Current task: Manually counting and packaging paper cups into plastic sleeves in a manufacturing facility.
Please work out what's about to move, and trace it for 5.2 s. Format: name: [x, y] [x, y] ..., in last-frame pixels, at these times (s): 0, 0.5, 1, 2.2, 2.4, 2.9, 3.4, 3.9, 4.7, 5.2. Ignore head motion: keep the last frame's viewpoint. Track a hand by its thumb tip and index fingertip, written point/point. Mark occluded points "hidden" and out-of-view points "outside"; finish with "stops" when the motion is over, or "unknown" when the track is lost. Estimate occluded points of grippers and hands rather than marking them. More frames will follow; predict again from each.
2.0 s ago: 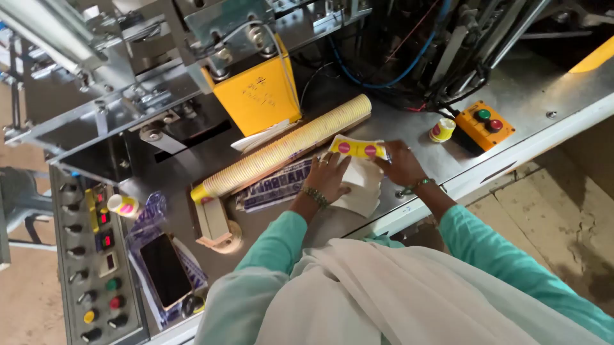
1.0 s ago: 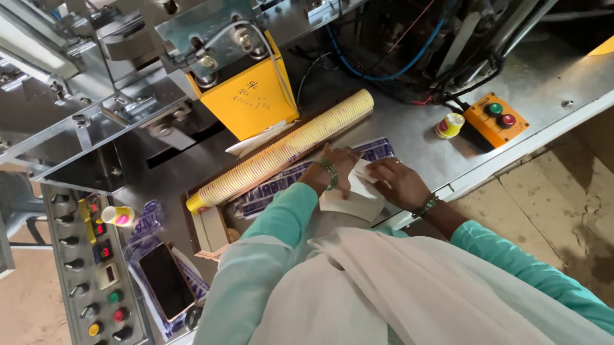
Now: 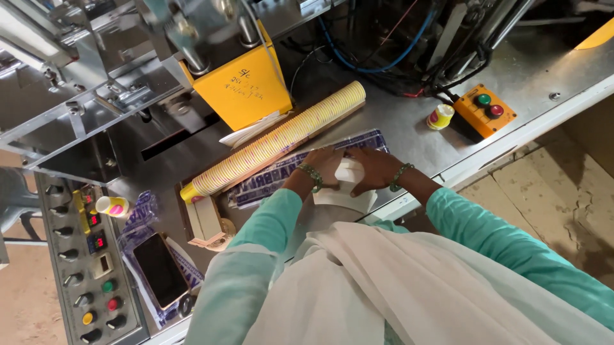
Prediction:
stack of paper cup blanks: [347, 174] [342, 193] [341, 189] [343, 193] [335, 204] [293, 239] [290, 241] [277, 238] [288, 234] [279, 241]
left hand: [336, 188]/[339, 156] [329, 217]/[334, 169] [334, 206]/[332, 175] [331, 205]/[333, 174] [333, 222]/[327, 181] [294, 253]/[281, 229] [279, 251]/[277, 233] [259, 259]/[255, 226] [278, 243]/[272, 225] [271, 260]/[263, 222]
right hand: [353, 196]/[348, 151] [350, 216]/[343, 167] [349, 207]/[340, 170] [348, 211]/[347, 175] [343, 219]/[338, 180] [301, 260]/[285, 232] [301, 256]/[287, 233] [300, 249]/[283, 221] [304, 241]/[289, 222] [298, 262]/[273, 224]

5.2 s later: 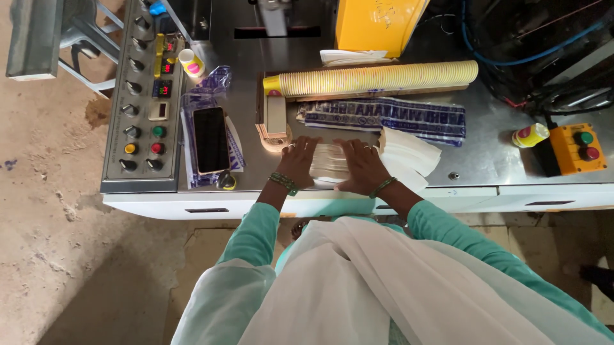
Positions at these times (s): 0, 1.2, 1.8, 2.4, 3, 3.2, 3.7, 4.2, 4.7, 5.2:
stack of paper cup blanks: [328, 163] [331, 159] [321, 170] [343, 129] [308, 111] [334, 118] [330, 118] [313, 164] [333, 162] [335, 165]
left hand: [308, 179]/[320, 140] [330, 171]/[320, 146] [333, 173]/[314, 153] [341, 153]/[317, 130] [310, 131]/[285, 108] [331, 130]/[305, 104] [323, 128]/[298, 99] [319, 190]/[317, 153] [336, 158]/[327, 138] [321, 174]/[328, 146]
right hand: [339, 189]/[337, 141] [336, 173]/[324, 147] [329, 179]/[310, 157] [348, 142]/[370, 109] [333, 162]/[360, 115] [333, 135]/[357, 99] [322, 150]/[354, 102] [324, 194]/[336, 157] [340, 187]/[358, 156] [339, 178]/[342, 156]

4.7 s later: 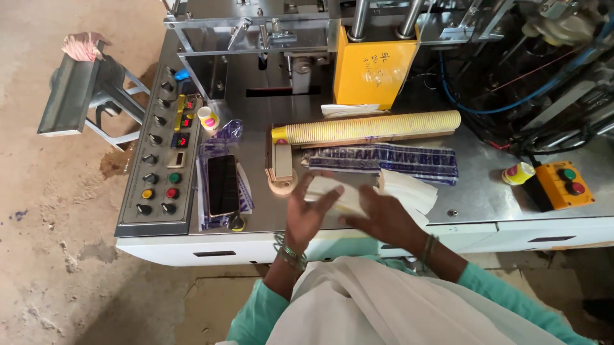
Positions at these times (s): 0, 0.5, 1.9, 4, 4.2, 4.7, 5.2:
left hand: [341, 191]/[332, 175] [326, 211]/[332, 185] [326, 217]/[322, 191] outside [351, 93]/[350, 81] [378, 222]/[375, 202] [390, 221]/[380, 205]
right hand: [345, 221]/[360, 192] [343, 215]/[345, 195] [353, 203]/[341, 185] [482, 211]/[493, 196] [464, 193]/[471, 180] [413, 205]/[418, 176] [413, 198]/[412, 174]

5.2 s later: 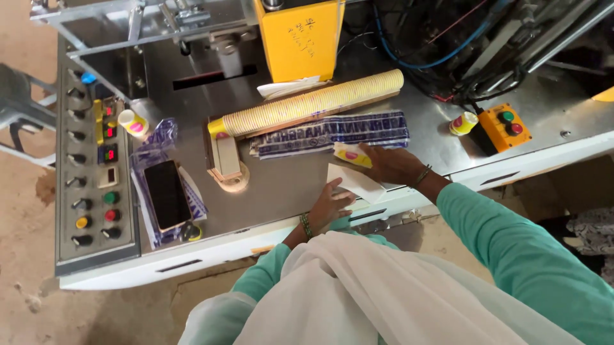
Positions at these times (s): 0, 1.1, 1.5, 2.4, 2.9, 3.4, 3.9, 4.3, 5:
stack of paper cup blanks: [355, 170] [347, 186] [348, 180] [351, 183] [348, 163] [336, 125] [340, 141] [328, 173] [357, 168]
left hand: [350, 196]/[340, 181] [348, 202]/[348, 173] [354, 194]/[343, 171] [333, 183]/[334, 171] [342, 188]/[336, 171] [326, 133]/[306, 117] [326, 155]/[315, 133] [324, 186]/[327, 161] [372, 198]/[340, 151]
right hand: [369, 169]/[364, 144] [349, 209]/[343, 174] [356, 190]/[350, 170] [361, 191]/[352, 173] [353, 174]/[361, 148] [331, 181]/[344, 150] [339, 174]/[355, 137] [339, 191]/[342, 162] [349, 171]/[353, 164]

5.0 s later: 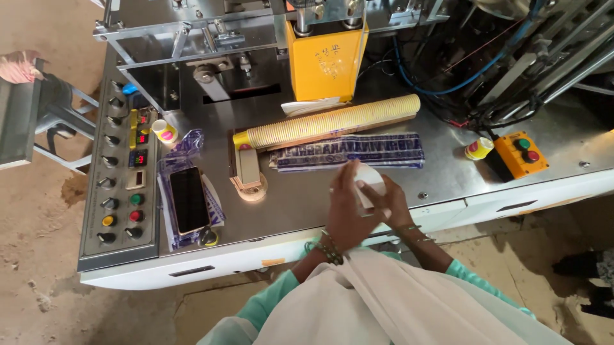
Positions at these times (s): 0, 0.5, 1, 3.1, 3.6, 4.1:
stack of paper cup blanks: [368, 184] [355, 197] [354, 194] hidden hidden hidden
left hand: [383, 211]/[354, 164] [361, 201]/[356, 167] [338, 202]/[340, 190] outside outside outside
right hand: [362, 185]/[366, 180] [351, 205]/[358, 190] [362, 202]/[355, 184] unknown

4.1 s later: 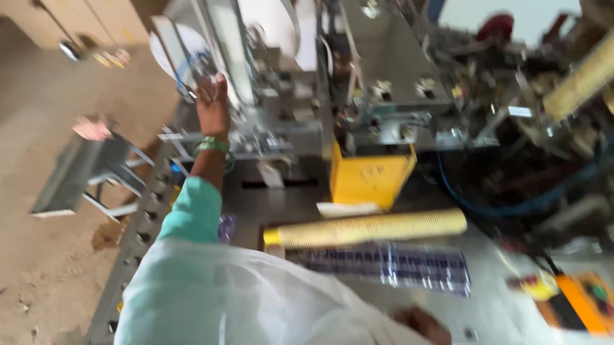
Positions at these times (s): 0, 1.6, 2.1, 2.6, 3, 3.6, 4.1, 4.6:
clear plastic sleeve with blue print: [386, 266] [386, 266] [386, 266] [380, 284] [375, 267] [358, 261] [356, 283] [389, 303]

